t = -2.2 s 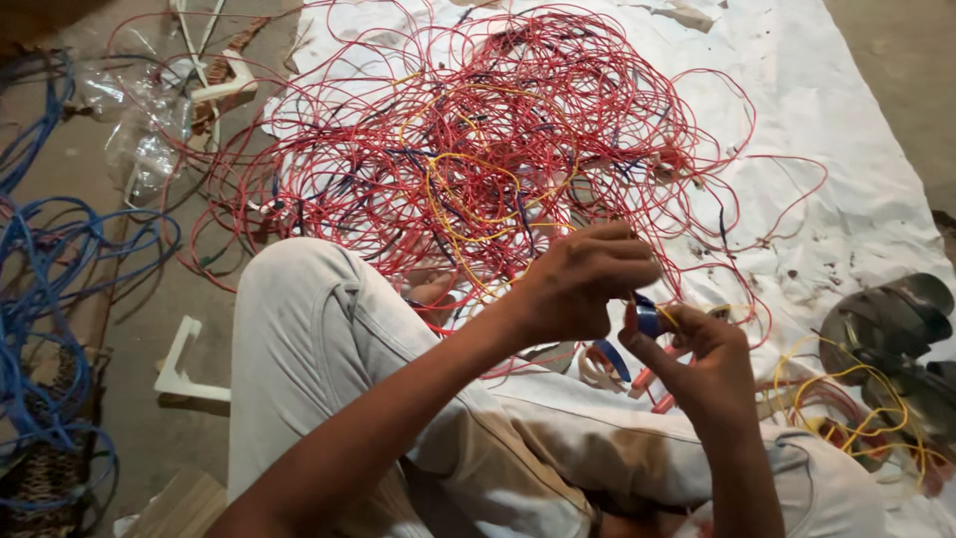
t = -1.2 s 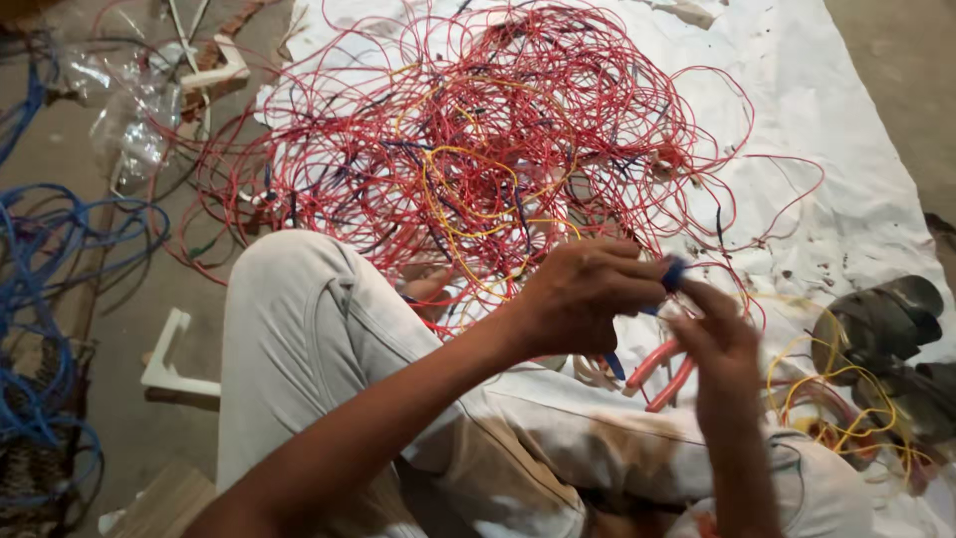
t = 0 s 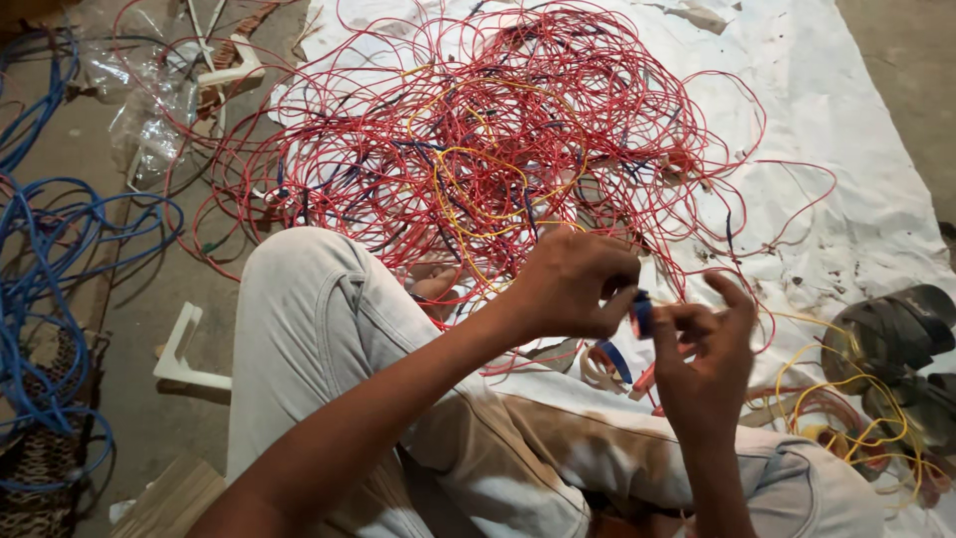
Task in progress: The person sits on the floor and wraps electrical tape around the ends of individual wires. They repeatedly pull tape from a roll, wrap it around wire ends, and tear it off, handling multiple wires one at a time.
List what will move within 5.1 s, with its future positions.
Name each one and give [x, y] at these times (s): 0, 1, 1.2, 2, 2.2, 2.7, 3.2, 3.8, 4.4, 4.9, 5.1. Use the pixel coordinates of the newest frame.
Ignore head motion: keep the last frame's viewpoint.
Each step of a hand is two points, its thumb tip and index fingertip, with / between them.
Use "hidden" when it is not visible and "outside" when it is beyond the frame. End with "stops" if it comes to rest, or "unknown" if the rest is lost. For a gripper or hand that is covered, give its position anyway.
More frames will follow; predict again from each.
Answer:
blue electrical tape roll: [641, 314] [649, 323] [642, 359] [668, 318] [641, 256] [635, 306] [650, 336] [668, 322] [620, 269] [640, 319] [588, 397]
long yellow wire: [645, 300] [670, 313] [664, 329] [682, 338] [662, 311] [657, 320] [658, 317] [680, 345] [665, 320] [678, 316] [674, 313]
left hand: [626, 295]/[613, 290] [639, 294]/[644, 285] [645, 322]/[643, 313] [668, 359]/[664, 311] [669, 274]/[632, 292] [645, 291]/[641, 295] [658, 299]/[636, 309] [708, 356]/[678, 312] [657, 299]/[618, 268] [642, 353]/[702, 290] [656, 295]/[678, 248]
right hand: [658, 317]/[703, 281] [701, 325]/[703, 301] [683, 340]/[676, 307] [679, 329]/[657, 327] [667, 330]/[664, 331] [687, 327]/[681, 323] [675, 320]/[666, 296] [683, 351]/[661, 349] [679, 333]/[683, 322] [688, 325]/[697, 306] [687, 327]/[698, 306]

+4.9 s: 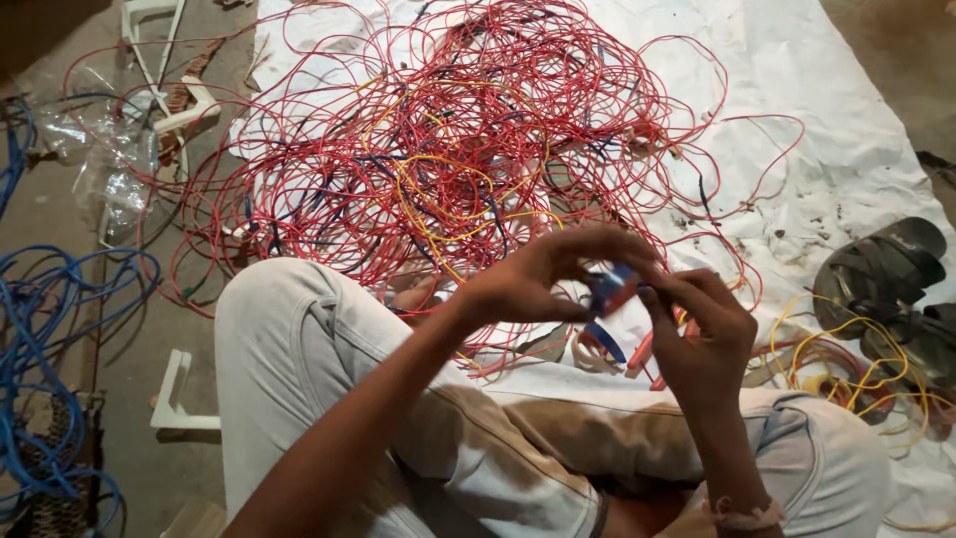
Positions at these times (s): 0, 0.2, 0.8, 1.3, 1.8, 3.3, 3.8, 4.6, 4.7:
blue electrical tape roll: [612, 290] [567, 376] stops
long yellow wire: [635, 282] [633, 280] [616, 275] [594, 295] [566, 310] [622, 264] [599, 255] [592, 239] [571, 259]
green electrical tape roll: hidden hidden hidden hidden hidden hidden hidden [721, 274] [627, 248]
left hand: [596, 326]/[646, 253] [603, 265]/[621, 215] [610, 289]/[608, 284] [590, 267]/[582, 278] [551, 238]/[547, 257] [594, 239]/[587, 260] [586, 252]/[575, 258] [606, 243]/[590, 243] [590, 219]/[591, 247]
right hand: [645, 290]/[651, 270] [645, 292]/[651, 270] [656, 277]/[616, 282] [595, 320]/[593, 313] [572, 324]/[566, 338] [904, 407]/[906, 405] [869, 407]/[866, 386] [726, 284]/[750, 263] [628, 270]/[644, 246]

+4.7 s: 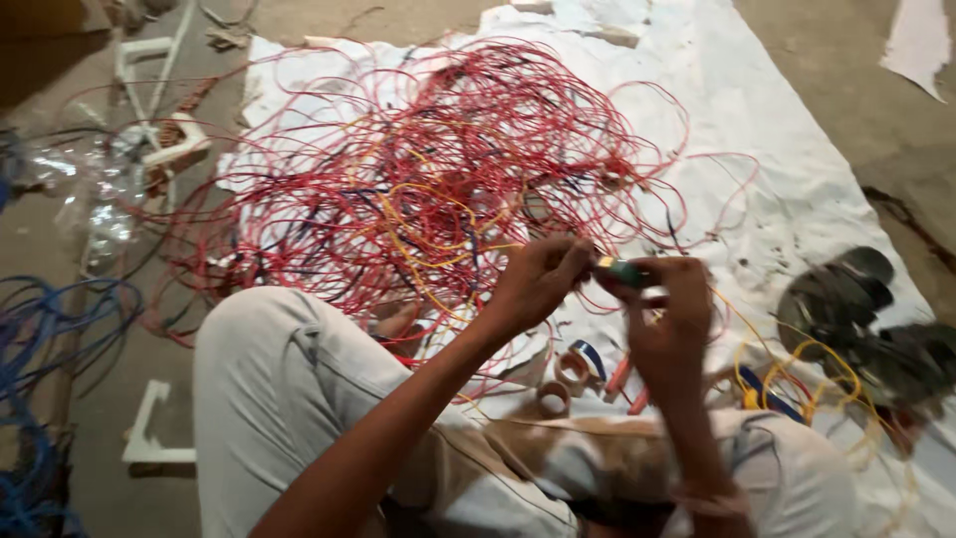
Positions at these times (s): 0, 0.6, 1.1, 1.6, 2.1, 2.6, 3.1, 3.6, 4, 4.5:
long yellow wire: [580, 273] [607, 378] stops
green electrical tape roll: [623, 273] [594, 300] [592, 301] [592, 305] [593, 304] [606, 306] [615, 303] [609, 306] [606, 325] [617, 335]
white round label disc: hidden hidden hidden hidden [570, 275] [557, 278] [543, 282] [527, 286] stops
left hand: [589, 246]/[589, 272] [571, 284]/[573, 278] [561, 277]/[586, 287] [564, 279]/[583, 283] [573, 297]/[585, 280] [580, 300]/[594, 292] [598, 326]/[602, 312] [598, 332]/[599, 317] [600, 345]/[590, 328] [611, 345]/[604, 336]
right hand: [624, 294]/[639, 272] [572, 324]/[607, 272] [566, 322]/[601, 275] [563, 323]/[597, 276] [567, 322]/[598, 274] [590, 331]/[613, 272] [631, 324]/[612, 282] [634, 317]/[608, 282] [620, 298]/[597, 305] [633, 306]/[621, 313]

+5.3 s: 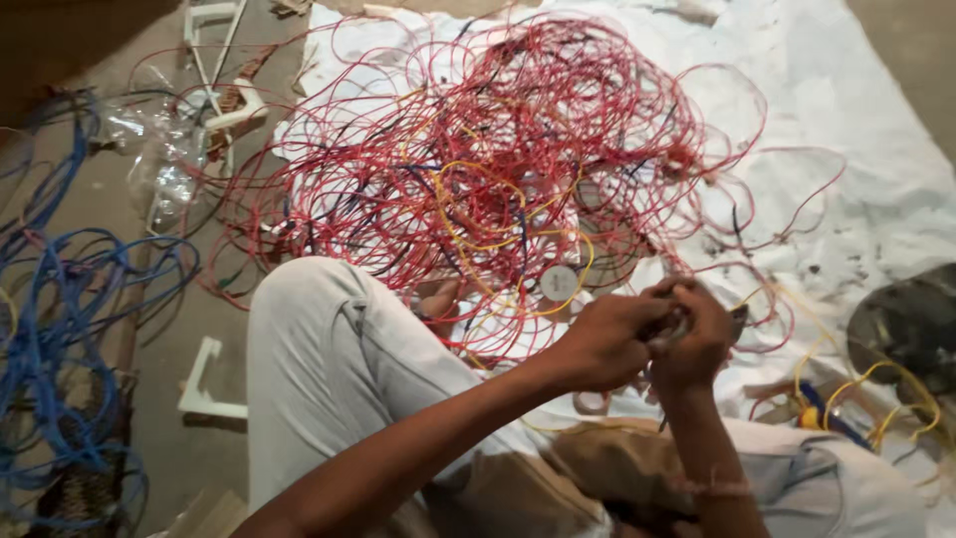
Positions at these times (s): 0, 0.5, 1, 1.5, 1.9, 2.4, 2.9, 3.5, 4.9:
green electrical tape roll: [669, 323] [897, 330] [688, 322] [650, 309] [621, 316] [617, 329] [597, 313] [600, 285] [648, 320]
clear wrapper with orange label: hidden hidden [688, 322] hidden hidden hidden hidden hidden [654, 317]
left hand: [655, 349]/[658, 330] [662, 346]/[676, 313] [667, 357]/[689, 318] [641, 319]/[641, 296] [629, 317]/[632, 298] [638, 276]/[634, 308] [594, 260]/[592, 289] [606, 231]/[602, 252] [645, 286]/[645, 271]
right hand: [686, 293]/[661, 293] [750, 279]/[729, 271] [711, 295]/[683, 288] [679, 305]/[665, 301] [645, 329]/[644, 322] [630, 325]/[628, 322] [605, 311]/[600, 321] [647, 335]/[648, 326] [671, 311]/[656, 300]

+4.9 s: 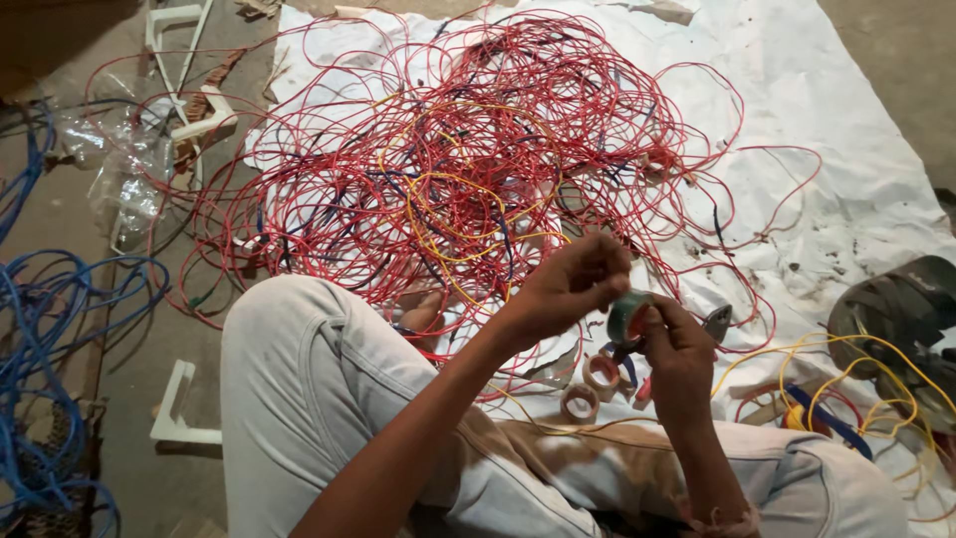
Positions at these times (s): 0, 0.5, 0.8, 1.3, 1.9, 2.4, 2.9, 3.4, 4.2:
green electrical tape roll: [629, 318] [618, 316] [618, 324] [640, 301] [659, 314] [629, 317] [649, 297] [631, 296] [652, 286]
clear wrapper with orange label: [635, 315] [618, 307] [625, 303] [638, 296] [632, 304] [627, 311] [637, 292] [614, 283] [627, 278]
left hand: [624, 286]/[623, 270] [611, 292]/[608, 267] [597, 306]/[598, 299] [592, 268]/[604, 270] [641, 314]/[629, 308] [605, 269]/[600, 253] [621, 288]/[619, 279] [604, 271]/[592, 276] [606, 269]/[602, 268]
right hand: [651, 309]/[636, 298] [642, 313]/[627, 306] [648, 310]/[622, 326] [671, 308]/[649, 311] [679, 309]/[653, 315] [655, 316]/[639, 319] [683, 308]/[653, 307] [675, 291]/[634, 308] [660, 299]/[639, 295]

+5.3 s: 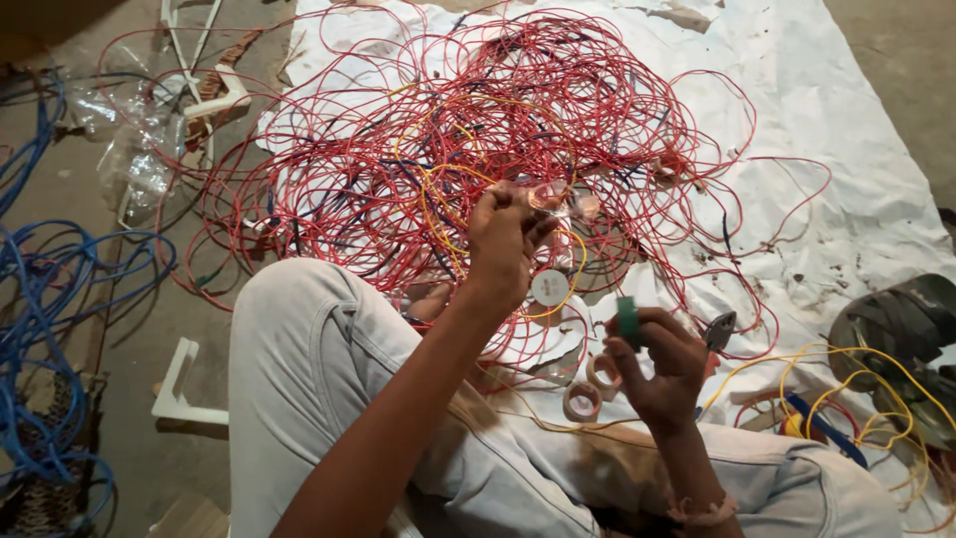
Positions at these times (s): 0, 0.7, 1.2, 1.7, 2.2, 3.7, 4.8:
green electrical tape roll: [626, 323] [622, 314] [651, 316] [650, 311] [662, 308] [646, 286] [647, 296]
clear wrapper with orange label: [556, 200] [536, 193] stops
left hand: [522, 195]/[519, 193] [478, 179]/[471, 141] [642, 347]/[672, 288] [639, 344]/[669, 277] [650, 344]/[672, 277] [631, 318]/[653, 259] [634, 325]/[657, 263]
right hand: [606, 340]/[610, 334] [608, 335]/[607, 321] [625, 335]/[628, 308] [669, 331]/[647, 321] [659, 322]/[650, 307] [647, 315]/[675, 276] [647, 320]/[645, 300]

